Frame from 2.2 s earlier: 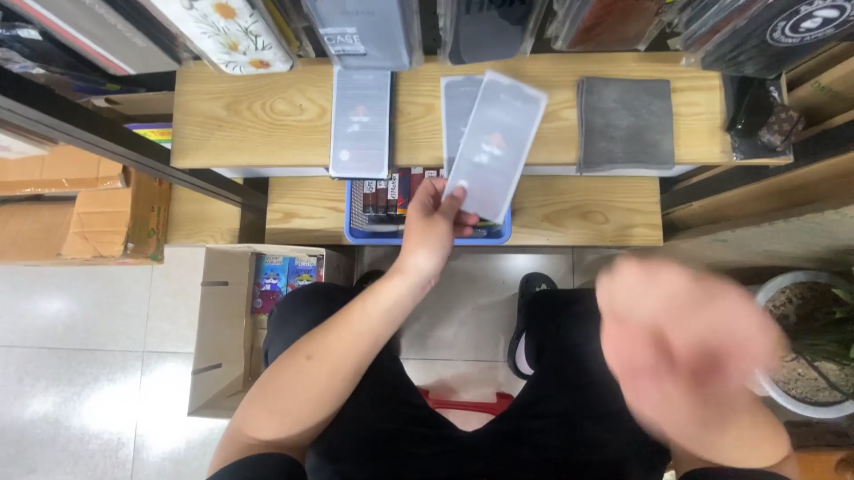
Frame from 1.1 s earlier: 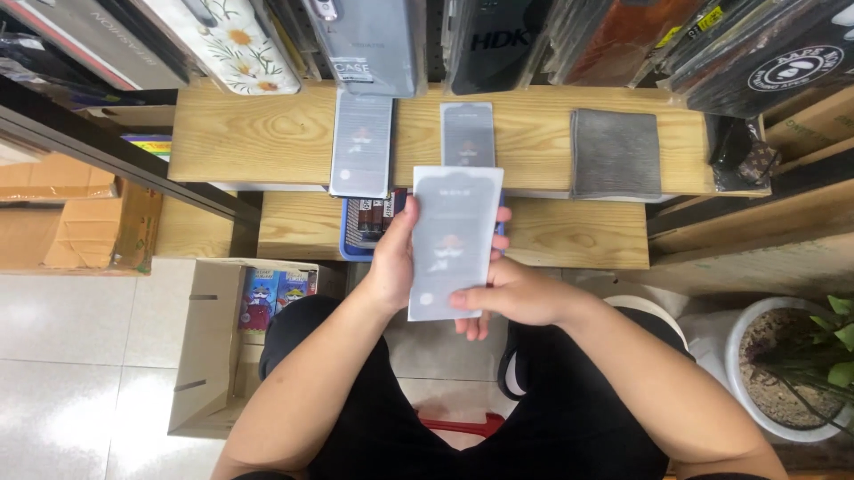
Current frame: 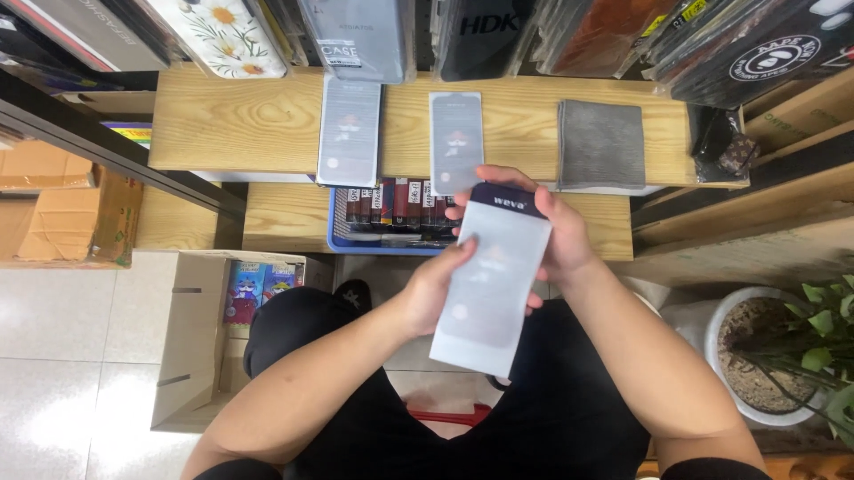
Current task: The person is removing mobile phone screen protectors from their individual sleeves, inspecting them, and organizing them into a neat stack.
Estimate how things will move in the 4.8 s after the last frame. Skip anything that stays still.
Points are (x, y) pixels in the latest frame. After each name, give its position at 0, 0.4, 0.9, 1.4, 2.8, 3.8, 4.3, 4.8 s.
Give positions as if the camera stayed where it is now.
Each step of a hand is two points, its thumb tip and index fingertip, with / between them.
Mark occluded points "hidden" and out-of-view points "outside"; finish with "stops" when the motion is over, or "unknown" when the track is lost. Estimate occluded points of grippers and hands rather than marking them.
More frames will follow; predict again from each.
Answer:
Weva tempered glass screen protector: (492, 264) (546, 216) (505, 247) (460, 276) (408, 232) (456, 281) (421, 243) (434, 262)
translucent white sleeve: (490, 289) (502, 321) (483, 309) (454, 278) (402, 237) (443, 282) (416, 246) (429, 265)
left hand: (478, 234)/(527, 246) (502, 284)/(551, 287) (458, 236)/(534, 268) (425, 209)/(500, 236) (354, 181)/(439, 186) (426, 216)/(485, 232) (372, 189)/(455, 204) (399, 204)/(458, 200)
right hand: (546, 187)/(477, 170) (619, 134)/(552, 133) (569, 153)/(508, 161) (506, 193)/(468, 179) (426, 389)/(382, 323) (487, 245)/(458, 178) (431, 384)/(382, 326) (447, 322)/(405, 259)

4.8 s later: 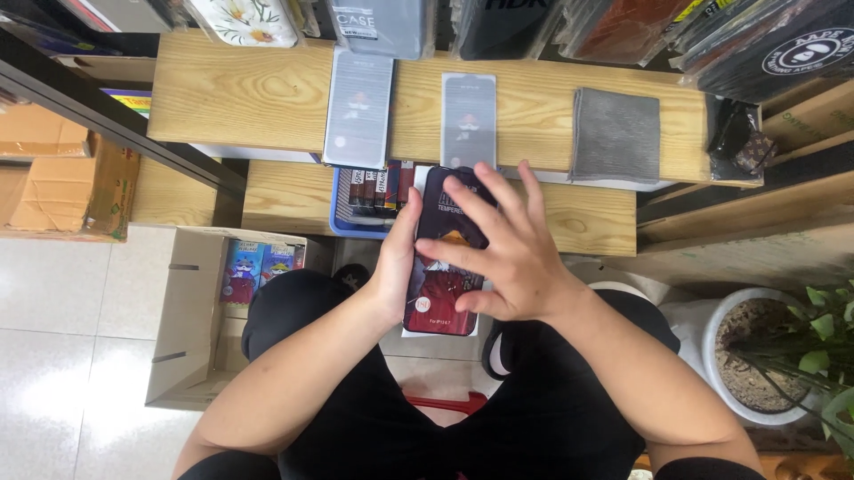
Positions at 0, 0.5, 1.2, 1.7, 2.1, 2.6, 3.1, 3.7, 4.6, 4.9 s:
Weva tempered glass screen protector: (447, 251) (462, 267) (439, 237) (446, 244) (463, 266) (462, 264) (451, 243) (450, 241) (412, 212) (395, 201)
translucent white sleeve: (442, 253) (452, 267) (433, 243) (438, 250) (454, 268) (453, 267) (443, 249) (438, 243) (410, 216) (393, 203)
left hand: (414, 188)/(474, 187) (437, 201)/(504, 226) (399, 178)/(470, 190) (403, 183)/(473, 186) (443, 208)/(497, 216) (435, 207)/(503, 226) (410, 190)/(480, 193) (403, 172)/(466, 178) (352, 167)/(436, 162) (333, 158)/(429, 151)
right hand: (461, 313)/(418, 246) (491, 258)/(458, 190) (440, 356)/(401, 280) (447, 327)/(407, 263) (475, 274)/(448, 199) (485, 247)/(472, 168) (489, 231)/(488, 153) (485, 248)/(485, 156) (467, 300)/(451, 209) (465, 329)/(445, 233)

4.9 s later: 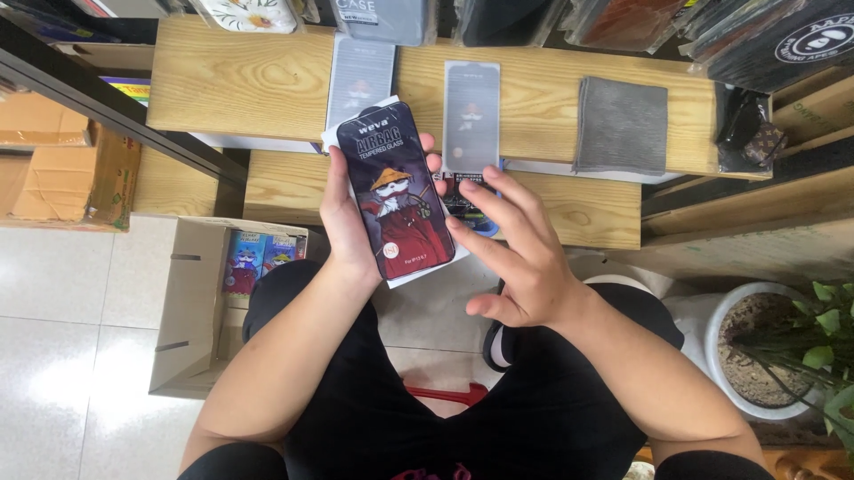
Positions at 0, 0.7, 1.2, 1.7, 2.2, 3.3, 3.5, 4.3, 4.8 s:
Weva tempered glass screen protector: (395, 191) (408, 198) (410, 201) (384, 193) (391, 195) (461, 235) (478, 247) (476, 234) (518, 218)
translucent white sleeve: (392, 193) (402, 204) (405, 213) (386, 210) (390, 211) (437, 244) (450, 253) (455, 231) (439, 222)
left hand: (331, 147)/(430, 140) (346, 150)/(437, 145) (349, 149)/(393, 119) (308, 146)/(374, 108) (318, 146)/(385, 113) (438, 190)/(448, 145) (464, 223)/(469, 148) (508, 257)/(472, 158) (432, 197)/(447, 137)
right hand: (464, 321)/(445, 224) (446, 357)/(411, 286) (455, 361)/(418, 293) (468, 337)/(440, 261) (469, 344)/(442, 264) (480, 318)/(442, 250) (495, 299)/(459, 227) (483, 221)/(487, 152) (564, 171)/(491, 153)

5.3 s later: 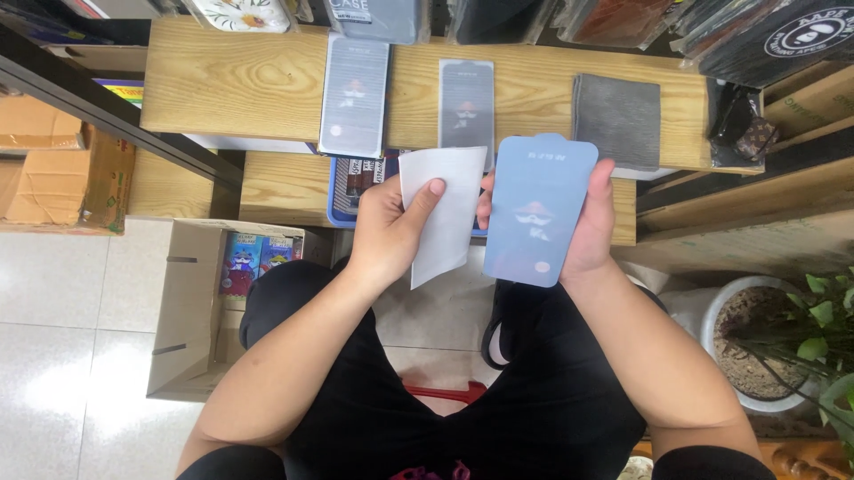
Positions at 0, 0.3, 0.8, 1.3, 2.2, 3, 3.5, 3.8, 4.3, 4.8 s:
Weva tempered glass screen protector: (538, 211) (537, 208) (539, 208) (595, 161) (467, 209) (445, 223) (428, 213) (434, 201) (473, 246) (462, 263)
translucent white sleeve: (442, 213) (443, 215) (446, 215) (455, 195) (458, 228) (445, 223) (428, 213) (434, 201) (473, 246) (462, 263)
left hand: (439, 179)/(441, 203) (439, 173)/(440, 183) (441, 176)/(440, 191) (454, 197)/(439, 208) (466, 208)/(464, 211) (434, 175)/(436, 178) (372, 148)/(399, 163) (397, 168)/(413, 188) (466, 212)/(456, 228) (455, 196)/(456, 222)
right hand: (614, 163)/(497, 168) (615, 164)/(498, 160) (603, 154)/(509, 134) (696, 139)/(649, 90) (517, 178)/(507, 144) (457, 228)/(463, 181) (422, 279)/(420, 291) (429, 289)/(423, 280) (502, 184)/(495, 217) (484, 199)/(490, 233)

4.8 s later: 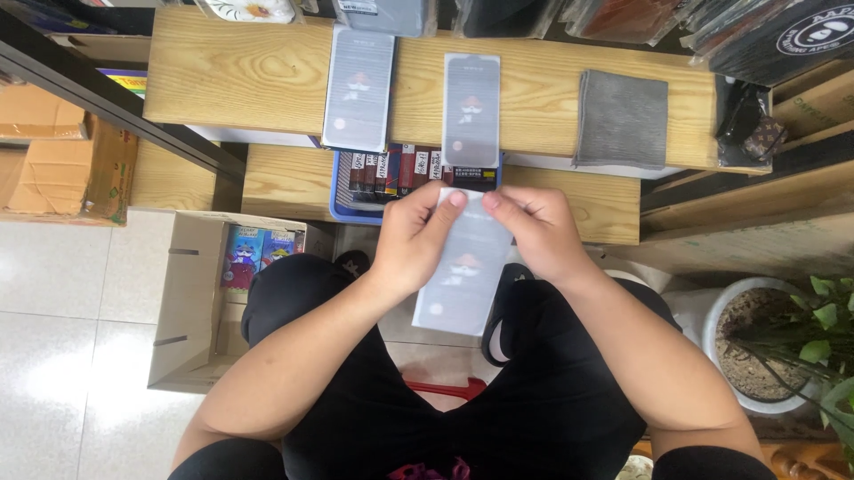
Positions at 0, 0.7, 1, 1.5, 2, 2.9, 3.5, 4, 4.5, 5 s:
Weva tempered glass screen protector: (466, 260) (470, 223) (436, 189) (462, 224) (452, 184) (359, 87) stops
translucent white sleeve: (466, 260) (470, 223) (436, 189) (462, 224) (452, 184) (359, 87) stops
Weva tempered glass screen protector: (471, 109) (471, 109) (471, 109) (471, 109) (471, 109) (471, 109) (473, 112) (477, 113) (482, 111) (490, 110)
translucent white sleeve: (471, 109) (471, 109) (471, 109) (471, 109) (471, 109) (471, 109) (473, 112) (477, 113) (482, 111) (490, 110)
left hand: (459, 192)/(461, 218) (459, 198)/(484, 173) (409, 153)/(465, 166) (452, 190)/(493, 198) (448, 197)/(450, 151) (332, 88)/(341, 65) (389, 97)/(350, 77) (404, 110)/(382, 86) (394, 142)/(374, 103) (387, 141)/(368, 98)
right hand: (488, 195)/(494, 230) (519, 165)/(518, 159) (433, 271)/(423, 251) (462, 218)/(457, 169) (509, 152)/(510, 129) (492, 168)/(488, 158) (479, 148)/(506, 146) (486, 152)/(497, 149) (495, 151)/(500, 148) (507, 145)/(510, 146)

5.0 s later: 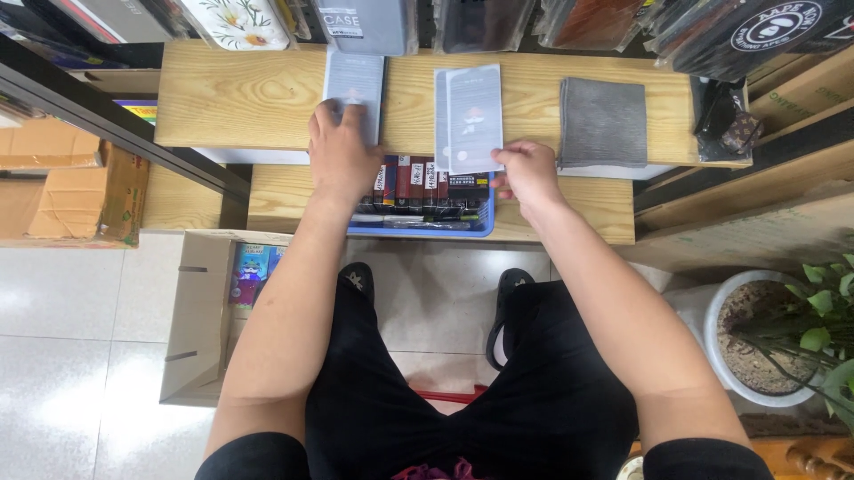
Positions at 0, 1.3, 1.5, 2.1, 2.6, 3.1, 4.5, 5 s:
Weva tempered glass screen protector: (475, 119) (448, 206) (440, 187) (480, 260) (564, 197) (480, 267) (425, 232) (409, 218)
translucent white sleeve: (475, 119) (447, 219) (442, 210) (474, 282) (485, 312) (468, 291) (421, 237) (406, 224)
left hand: (379, 152)/(360, 114) (405, 162)/(492, 190) (399, 158)/(494, 187) (466, 219)/(518, 254) (491, 262)/(538, 295) (457, 223)/(526, 264) (382, 169)/(443, 178) (360, 162)/(440, 171)
right hand: (493, 151)/(497, 152) (440, 257)/(439, 263) (449, 254)/(443, 256) (534, 207)/(480, 161) (661, 127)/(586, 120) (565, 167)/(499, 168) (449, 314)/(414, 248) (434, 363)/(391, 300)

